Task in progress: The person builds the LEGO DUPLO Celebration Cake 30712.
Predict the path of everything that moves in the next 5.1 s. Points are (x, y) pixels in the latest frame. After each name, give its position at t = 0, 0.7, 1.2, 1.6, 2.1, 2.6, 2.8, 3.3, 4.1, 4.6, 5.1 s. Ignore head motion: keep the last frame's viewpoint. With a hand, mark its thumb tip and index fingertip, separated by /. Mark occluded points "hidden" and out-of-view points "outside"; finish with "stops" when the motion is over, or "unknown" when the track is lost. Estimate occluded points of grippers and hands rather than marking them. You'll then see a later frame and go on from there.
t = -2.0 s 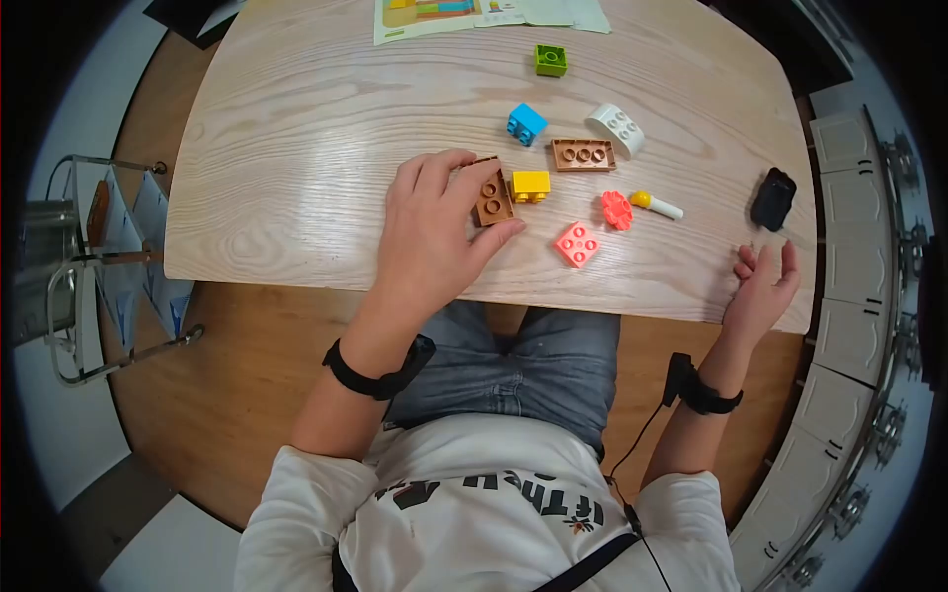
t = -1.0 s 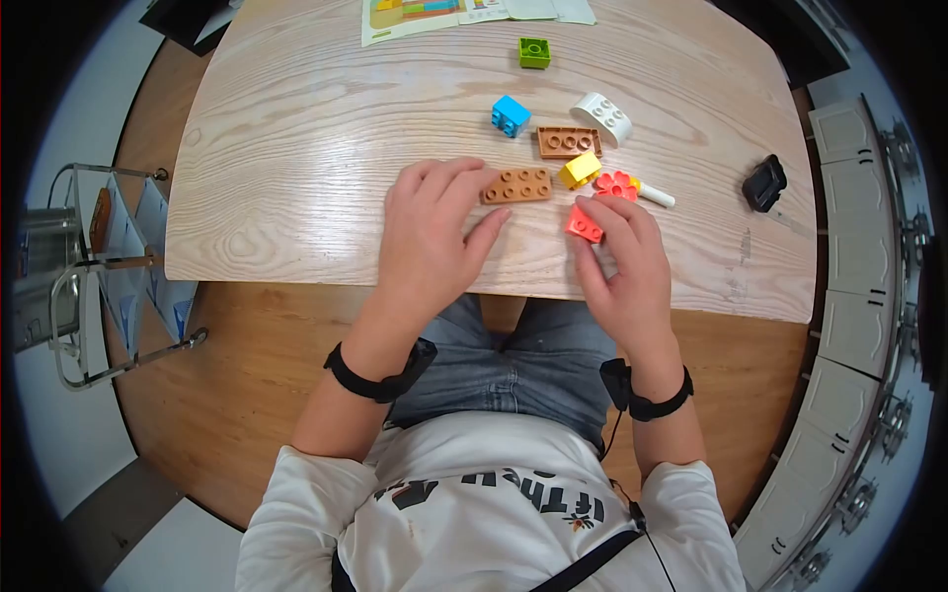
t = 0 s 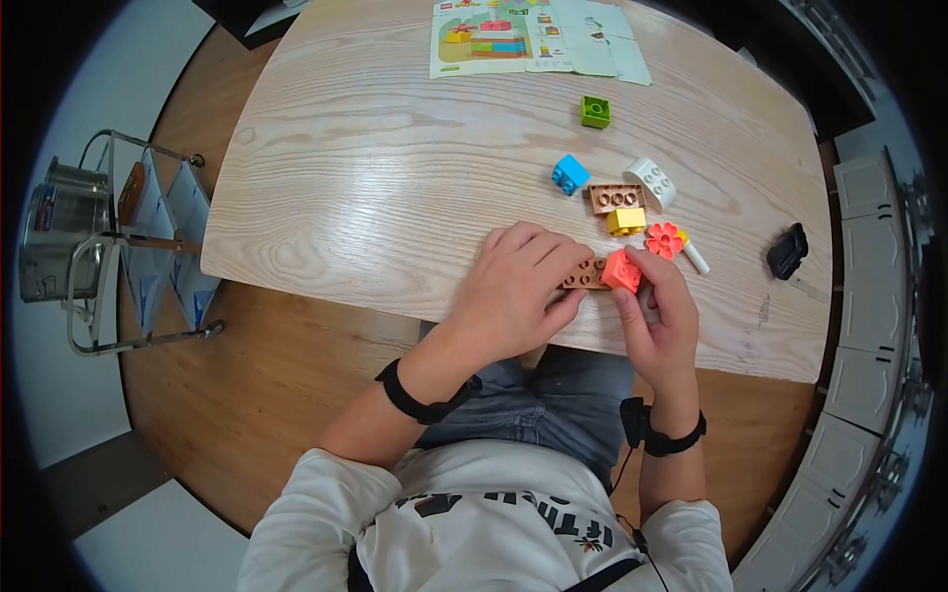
yellow 2x2 brick: (625, 221) (625, 221) (625, 221) (625, 221) (625, 221) (625, 221) (625, 221) (625, 221) (625, 221) (625, 219) (637, 240)
green 2x2 brick: (594, 111) (594, 111) (594, 111) (594, 111) (594, 111) (594, 111) (594, 111) (592, 111) (478, 212) (557, 267) (577, 271)
coral 2x2 brick: (622, 271) (625, 273) (638, 262) (662, 268) stops
coral flower piece: (664, 240) (664, 240) (664, 240) (686, 227) stops
white candle with yellow flame: (693, 255) (693, 255) (693, 255) (709, 241) stops
left hand: (572, 292)/(586, 254) (576, 289)/(588, 255) (577, 286)/(589, 252) (577, 284)/(589, 251) (577, 286)/(584, 253) (575, 278)/(582, 244) (550, 244)/(545, 202) (602, 135)/(602, 92) (473, 228)/(468, 179) (560, 289)/(552, 236) (570, 290)/(574, 257)
right hand: (614, 292)/(628, 253) (623, 294)/(634, 254) (636, 285)/(650, 246) (653, 275)/(666, 244) (641, 262)/(649, 224) (649, 265)/(652, 245) (657, 270)/(663, 252) (654, 277)/(663, 262) (648, 263)/(647, 251) (631, 267)/(628, 219) (630, 259)/(637, 228)

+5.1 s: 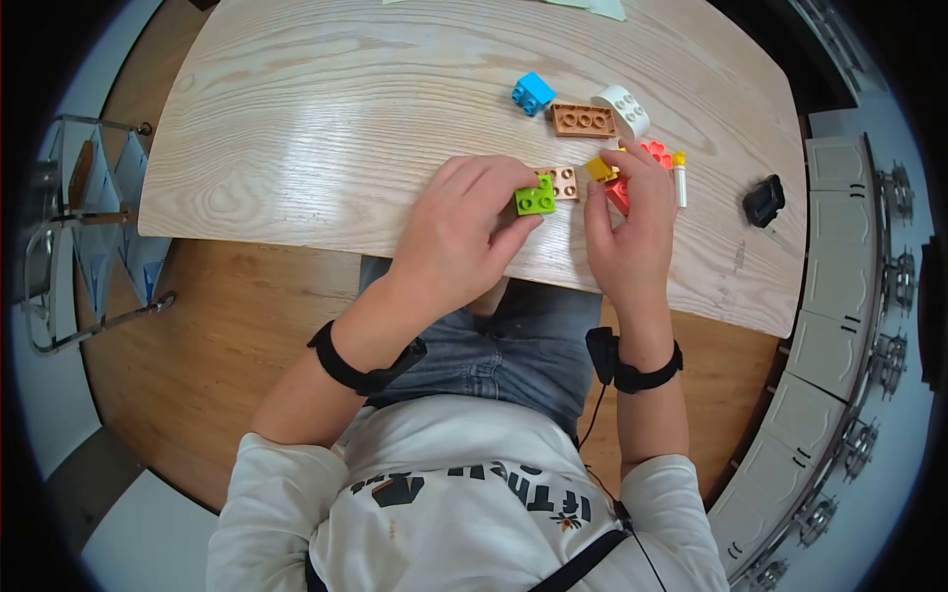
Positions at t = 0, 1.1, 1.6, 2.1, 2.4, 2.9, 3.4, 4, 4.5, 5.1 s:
brown 2x4 plate: (551, 184) (556, 153) (555, 163) (555, 163) (555, 163) (562, 143) (564, 184) (563, 202) (564, 213) hidden
yellow 2x2 brick: (601, 169) (593, 179) (597, 181) (598, 180) (599, 181) (598, 179) (603, 185) (582, 193) stops
green 2x2 brick: (535, 195) (551, 182) (538, 177) (510, 161) (505, 156) (562, 181) (535, 188) (540, 198) stops
left hand: (526, 217)/(531, 178) (555, 205)/(554, 154) (550, 198)/(532, 154) (512, 199)/(518, 135) (518, 189)/(519, 143) (557, 192)/(575, 154) (527, 212)/(558, 171) (533, 219)/(556, 176) (529, 227)/(551, 179) (530, 215)/(551, 171)
right hand: (594, 188)/(603, 153) (569, 195)/(593, 154) (571, 193)/(594, 153) (572, 192)/(597, 154) (573, 192)/(598, 155) (579, 193)/(598, 153) (571, 204)/(609, 157) (554, 215)/(568, 160) (565, 213)/(572, 162) (562, 216)/(566, 166)

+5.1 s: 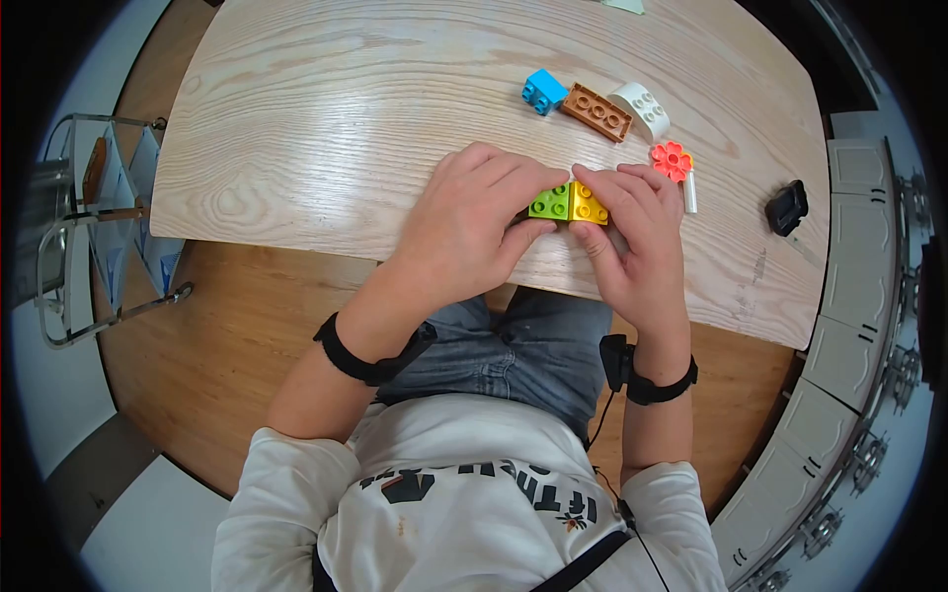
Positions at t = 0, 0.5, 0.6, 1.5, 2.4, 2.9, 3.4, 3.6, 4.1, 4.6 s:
right hand: (573, 224)/(577, 172) (577, 220)/(586, 175) (591, 213)/(602, 175) (595, 206)/(600, 183) stops

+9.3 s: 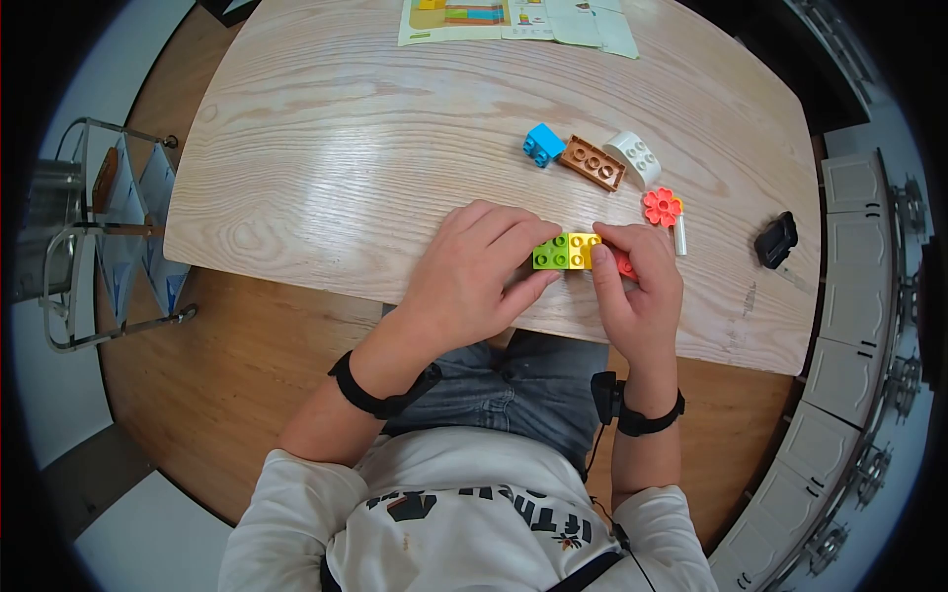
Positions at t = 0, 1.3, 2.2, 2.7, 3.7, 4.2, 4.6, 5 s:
left hand: (543, 274)/(552, 231) (540, 264)/(548, 209) (540, 267)/(552, 218) stops
right hand: (593, 250)/(597, 232) (576, 264)/(592, 219) stops

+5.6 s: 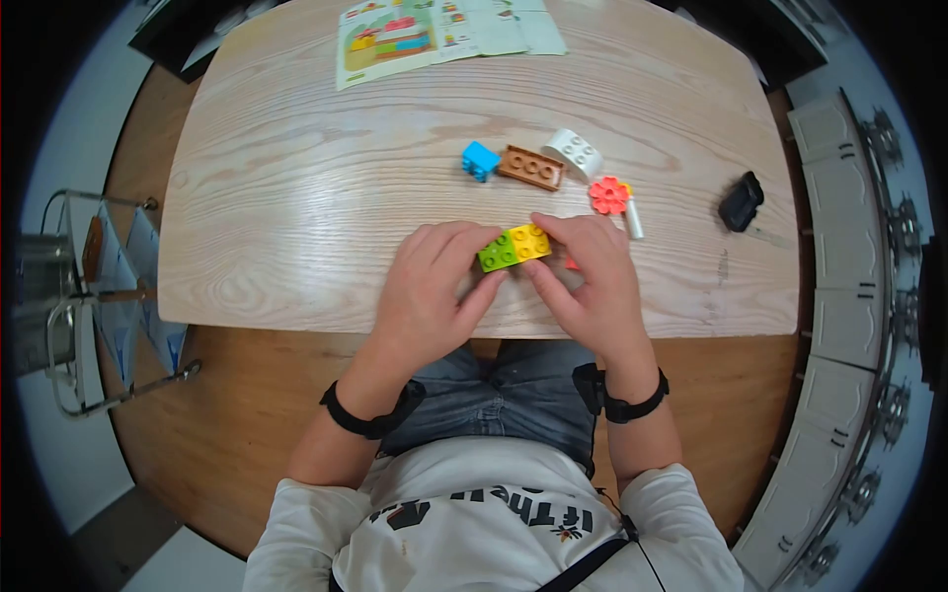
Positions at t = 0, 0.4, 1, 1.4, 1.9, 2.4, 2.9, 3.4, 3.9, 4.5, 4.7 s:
left hand: (493, 275)/(495, 233) (484, 266)/(489, 221) (483, 262)/(484, 217) (486, 260)/(486, 228) (487, 266)/(484, 230) (492, 270)/(488, 233) (492, 269)/(487, 232) (491, 269)/(487, 233) (493, 274)/(490, 227) (490, 266)/(482, 223) (487, 264)/(481, 223)

